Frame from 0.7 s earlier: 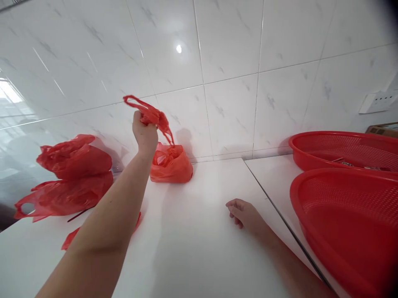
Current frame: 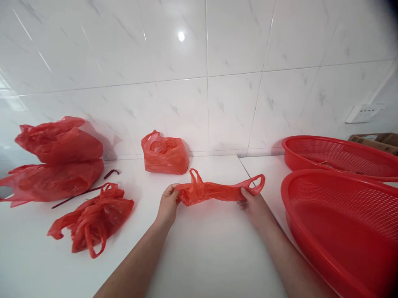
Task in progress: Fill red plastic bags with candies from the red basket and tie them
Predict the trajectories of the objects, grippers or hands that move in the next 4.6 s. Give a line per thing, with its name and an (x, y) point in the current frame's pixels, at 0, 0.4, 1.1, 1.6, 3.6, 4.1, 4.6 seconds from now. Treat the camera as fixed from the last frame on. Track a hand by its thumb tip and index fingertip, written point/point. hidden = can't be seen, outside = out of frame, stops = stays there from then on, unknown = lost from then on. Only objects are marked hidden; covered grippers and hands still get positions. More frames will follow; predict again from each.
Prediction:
red plastic bag: (215, 191) (210, 194) (205, 202) (200, 202) (208, 208) (212, 221) (218, 224)
left hand: (183, 190)/(183, 188) (176, 195)/(176, 189) (181, 191)/(183, 200) (167, 186)/(172, 186) (193, 203)/(198, 195) (188, 212)/(187, 207) (203, 238)/(211, 233)
right hand: (239, 187)/(239, 190) (240, 188)/(244, 189) (212, 208)/(215, 201) (210, 226)/(217, 226) unknown

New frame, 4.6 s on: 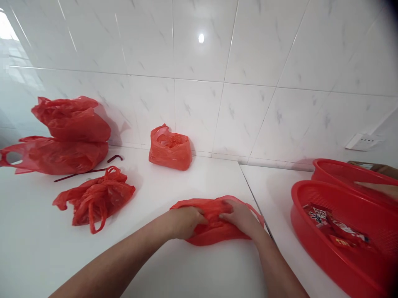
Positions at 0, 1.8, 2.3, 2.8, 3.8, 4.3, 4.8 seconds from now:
red plastic bag: (215, 221) (216, 210) stops
handful of wrapped candies: (323, 219) hidden hidden (331, 216) (208, 208) stops
left hand: (200, 231)/(209, 227) (187, 199)/(192, 197) (187, 200)/(193, 197) (186, 201)/(193, 198) (184, 202)/(193, 194) stops

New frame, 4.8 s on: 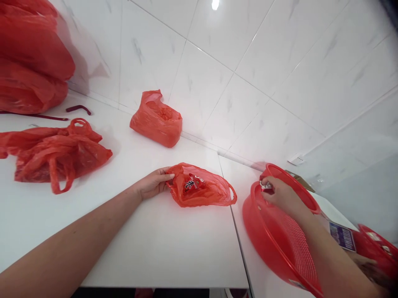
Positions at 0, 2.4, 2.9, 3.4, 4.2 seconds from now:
red plastic bag: (200, 186) (201, 187) (199, 188) (201, 188) (216, 166)
handful of wrapped candies: (193, 184) (193, 184) (193, 184) (193, 184) (213, 179)
small red and white candy packet: hidden (243, 187) (197, 185) (197, 185) hidden
left hand: (175, 176)/(183, 170) (176, 177)/(184, 171) (176, 177)/(183, 173) (176, 177)/(183, 172) (220, 123)/(220, 114)
right hand: (261, 193)/(260, 189) (245, 181)/(245, 178) (256, 191)/(265, 196) (272, 219)/(272, 218) (249, 168)/(248, 170)

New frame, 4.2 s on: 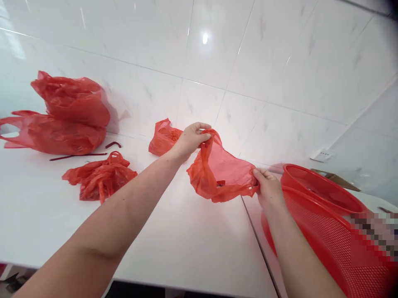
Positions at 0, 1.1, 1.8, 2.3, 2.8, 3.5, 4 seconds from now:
red plastic bag: (219, 172) (200, 184) (199, 186) (201, 190) (202, 186) (204, 188) (207, 188)
handful of wrapped candies: (220, 184) (194, 192) hidden hidden hidden hidden hidden
left hand: (213, 136)/(212, 129) (194, 187)/(193, 182) (184, 178)/(188, 180) (200, 194)/(199, 189) (196, 185)/(199, 189) (200, 194)/(195, 198) (195, 191)/(195, 194)
right hand: (252, 170)/(252, 172) (208, 186)/(214, 168) (215, 185)/(211, 180) (198, 194)/(198, 192) (208, 187)/(201, 186) (208, 191)/(208, 195) (224, 186)/(222, 184)

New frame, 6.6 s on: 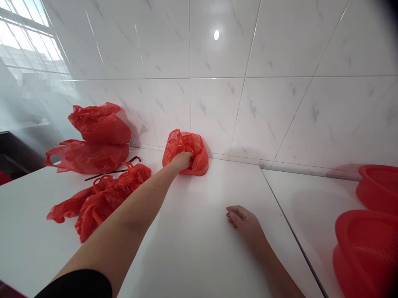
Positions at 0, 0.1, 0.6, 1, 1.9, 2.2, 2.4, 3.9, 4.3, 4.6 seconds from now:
red plastic bag stuffed with bags: (187, 154) (189, 155) (193, 161) (194, 157) (183, 154) stops
crumpled red plastic bag: hidden hidden hidden hidden (191, 117) (247, 180) (248, 202) (252, 198) (252, 181) (252, 181)
red plastic bag: hidden hidden hidden hidden hidden hidden hidden (207, 185) (222, 199) (228, 204)
small crumpled red plastic bag: hidden hidden hidden hidden hidden hidden hidden (199, 168) (209, 173) (212, 181)
left hand: (192, 158)/(190, 159) (190, 154)/(191, 156) (191, 152)/(190, 153) (182, 137)/(185, 137) (189, 116)/(189, 114) (232, 200)/(234, 206) (229, 223)/(238, 209) (207, 189)/(202, 174) (212, 202)/(216, 193) (218, 214)/(226, 202)
right hand: (231, 212)/(227, 211) (231, 212)/(227, 211) (231, 213)/(227, 212) (232, 212)/(227, 212) (232, 213)/(228, 211) (260, 198)/(248, 195) (272, 200)/(273, 195) (279, 216)/(279, 206) (261, 203)/(274, 193) (239, 211)/(243, 197)

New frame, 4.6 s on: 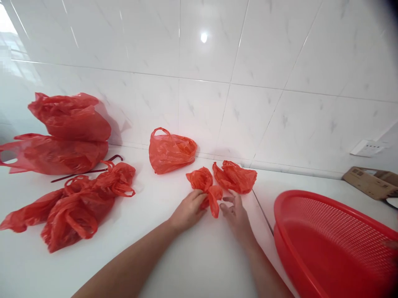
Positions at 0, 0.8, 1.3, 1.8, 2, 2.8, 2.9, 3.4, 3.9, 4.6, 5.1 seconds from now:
red plastic bag: (214, 199) (227, 193) (221, 207) (222, 204) (221, 202) (215, 206) (213, 205) (207, 209) (205, 221) (211, 238) (229, 245)
small crumpled red plastic bag: (200, 178) (187, 171) (187, 175) stops
left hand: (205, 208)/(212, 197) (185, 191)/(182, 174) (201, 205)/(202, 206) (181, 190)/(178, 195) (181, 196)/(180, 197) (182, 193)/(183, 194) (181, 195)/(180, 190) (176, 199)/(177, 187) (205, 210)/(208, 193) (193, 196)/(194, 202) (213, 239)/(222, 244)
right hand: (223, 204)/(227, 192) (232, 198)/(240, 185) (234, 207)/(233, 205) (255, 200)/(257, 199) (262, 199)/(266, 194) (225, 206)/(225, 201) (228, 207)/(228, 195) (227, 211)/(223, 211) (228, 210)/(220, 211) (246, 275)/(234, 265) unknown

